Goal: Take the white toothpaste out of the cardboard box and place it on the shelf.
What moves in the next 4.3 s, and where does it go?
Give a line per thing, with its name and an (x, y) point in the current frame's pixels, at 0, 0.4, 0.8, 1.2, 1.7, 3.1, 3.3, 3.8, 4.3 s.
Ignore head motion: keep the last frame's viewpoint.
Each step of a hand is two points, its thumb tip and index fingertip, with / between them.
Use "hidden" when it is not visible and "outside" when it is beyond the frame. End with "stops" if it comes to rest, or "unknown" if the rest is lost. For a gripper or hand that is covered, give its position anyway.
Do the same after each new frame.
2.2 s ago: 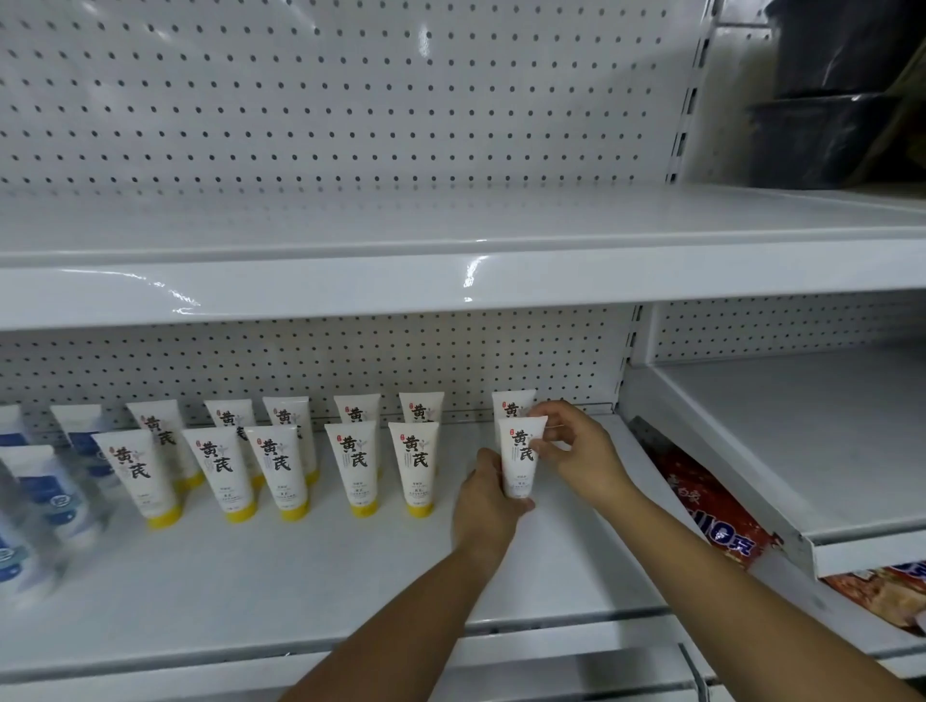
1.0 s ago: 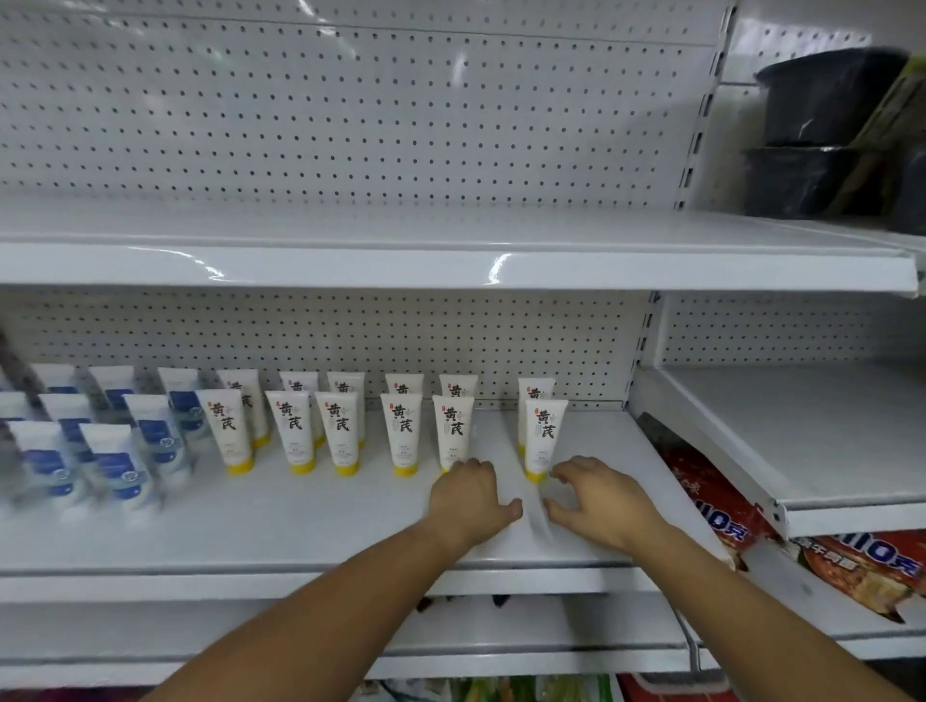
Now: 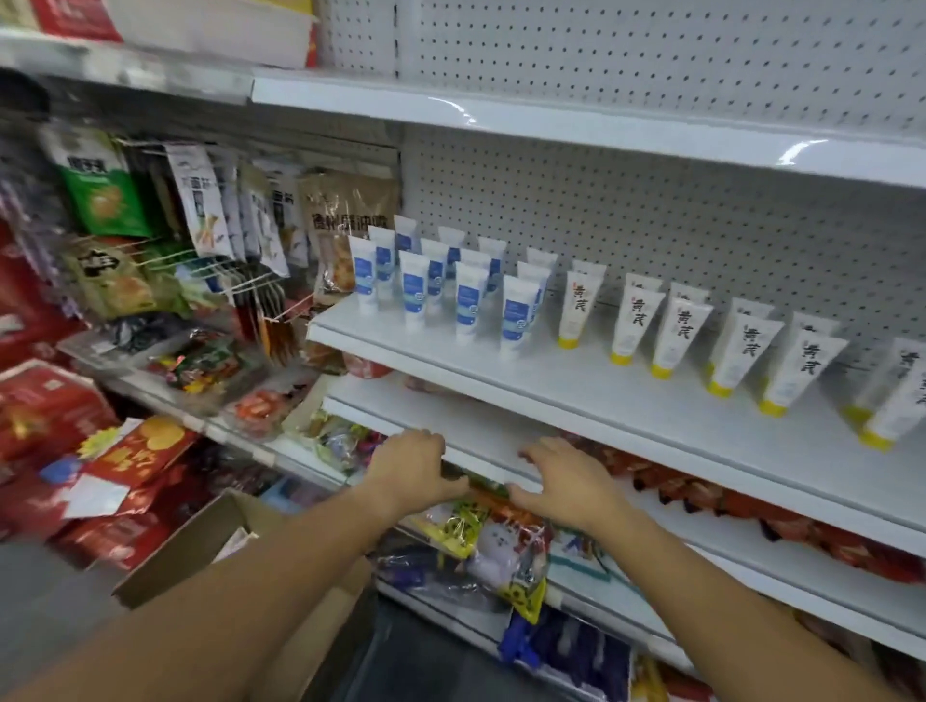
white tube with yellow cap: hidden (232, 555) (232, 555) (232, 555) (232, 555) (239, 551) (238, 553) (242, 565) (248, 565)
white tube with yellow cap: hidden (250, 567) (250, 567) (250, 567) (250, 567) (252, 563) (253, 561) (261, 581) (281, 591)
left hand: (471, 479)/(434, 461) (346, 545)/(315, 531) (283, 587)/(257, 581) (245, 563)/(233, 553) (212, 579)/(211, 567) (216, 561)/(223, 548) (219, 560)/(219, 558) (231, 577)/(227, 567) (221, 583)/(232, 568)
right hand: (505, 482)/(518, 448) (389, 528)/(401, 508) (328, 557)/(343, 543) (287, 549)/(312, 536) (244, 587)/(268, 587) (230, 570)/(242, 577) (227, 569)/(242, 576) (236, 600)/(253, 595) (246, 614)/(281, 596)

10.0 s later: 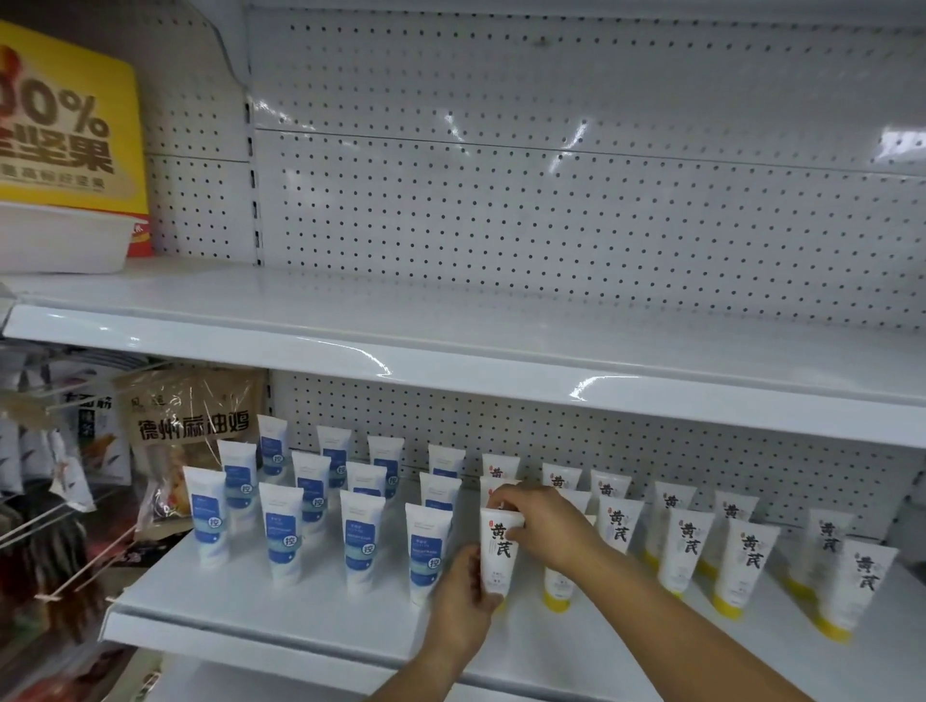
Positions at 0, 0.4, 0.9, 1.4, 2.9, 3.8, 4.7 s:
left hand: (499, 602)/(492, 557) (501, 599)/(495, 558) (505, 599)/(499, 557) (489, 611)/(464, 565) outside outside outside
right hand: (510, 533)/(489, 508) (513, 530)/(495, 504) (528, 518)/(531, 470) (598, 606)/(607, 571) outside outside outside

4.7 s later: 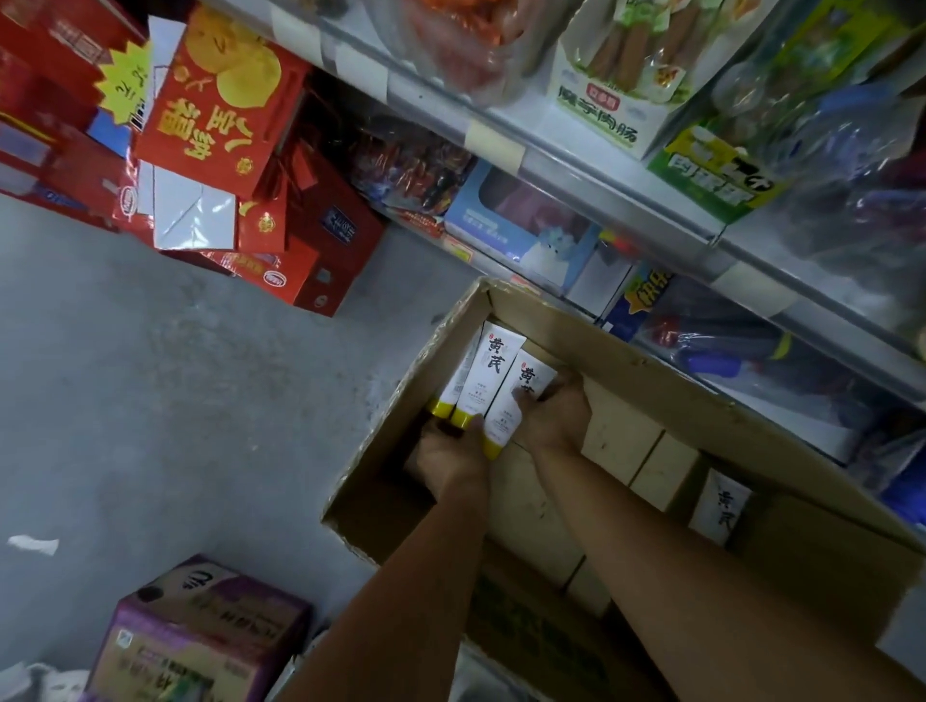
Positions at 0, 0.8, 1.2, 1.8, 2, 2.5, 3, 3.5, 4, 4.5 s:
white tube with yellow cap: (488, 373) (503, 386) (512, 395) (631, 498) (801, 565) hidden hidden hidden hidden hidden
white tube with yellow cap: (517, 401) (556, 450) (573, 469) (728, 571) outside hidden hidden hidden hidden hidden
left hand: (478, 413)/(453, 423) (503, 429)/(481, 417) (519, 434)/(486, 417) (605, 570)/(588, 514) (729, 655)/(727, 590) unknown
right hand: (510, 391)/(547, 379) (563, 436)/(573, 416) (583, 456)/(589, 435) (745, 549)/(780, 511) outside unknown

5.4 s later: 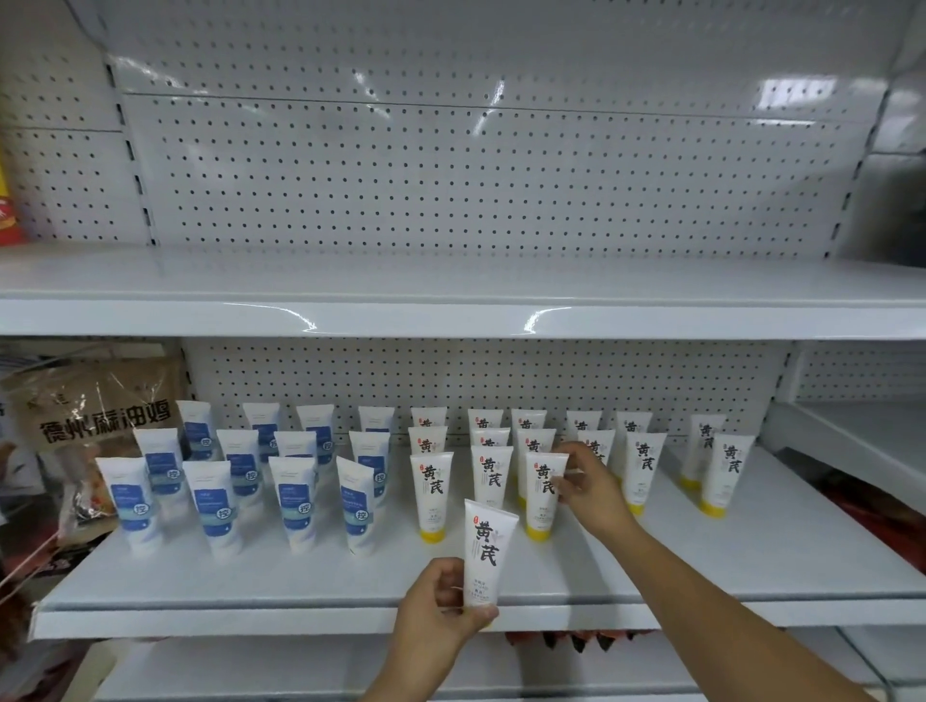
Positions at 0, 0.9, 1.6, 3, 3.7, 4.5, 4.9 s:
white tube with yellow cap: (485, 559) (617, 510) (621, 499) (609, 494) stops
left hand: (490, 623)/(469, 583) (629, 566)/(597, 533) (637, 546)/(614, 519) (617, 538)/(608, 514) (602, 583)/(579, 571) outside outside
right hand: (557, 484)/(553, 458) (634, 462)/(624, 452) (640, 484)/(630, 458) (628, 482)/(622, 455) (664, 563)/(660, 542) outside/(559, 662) outside

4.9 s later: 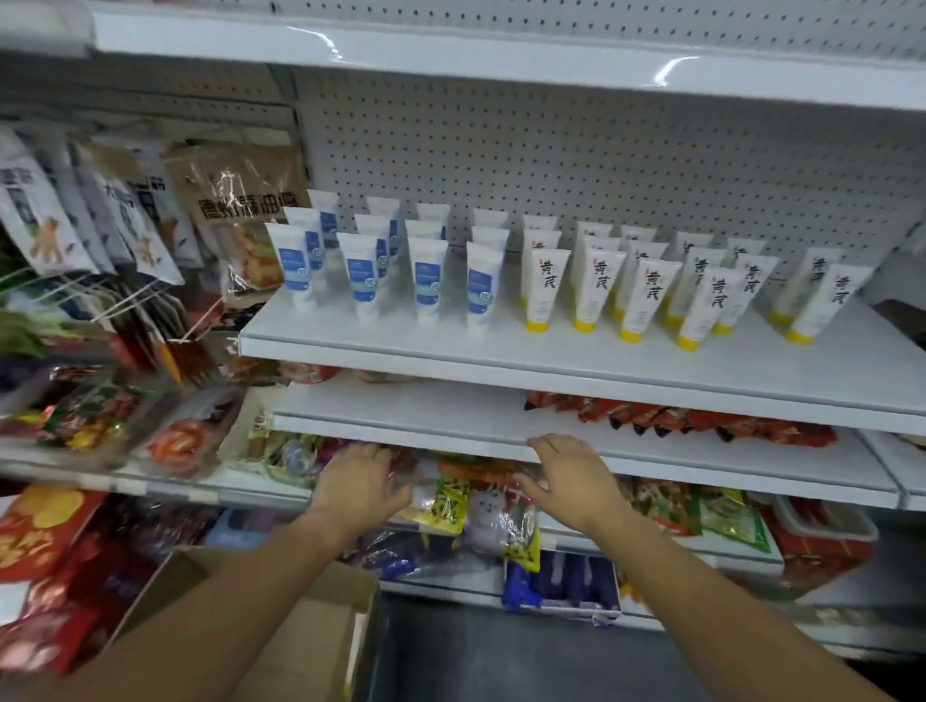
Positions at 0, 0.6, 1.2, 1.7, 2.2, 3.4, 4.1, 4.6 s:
white tube with yellow cap: hidden hidden (188, 605) (188, 605) (193, 596) (218, 616) (222, 629) (232, 547)
white tube with yellow cap: hidden (362, 646) (362, 646) (362, 646) (366, 637) (368, 655) (321, 668) (348, 567)
left hand: (414, 483)/(387, 467) (237, 585)/(210, 573) (216, 620)/(211, 608) (214, 649)/(211, 636) (194, 664)/(186, 624) (212, 652)/(202, 650) (216, 668)/(215, 654) (224, 593)/(230, 572)
right hand: (516, 473)/(529, 440) (347, 539)/(359, 506) (272, 592)/(301, 568) (284, 637)/(305, 619) (316, 663)/(345, 630) (330, 657)/(362, 637) (292, 671)/(317, 656) (312, 592)/(316, 563)

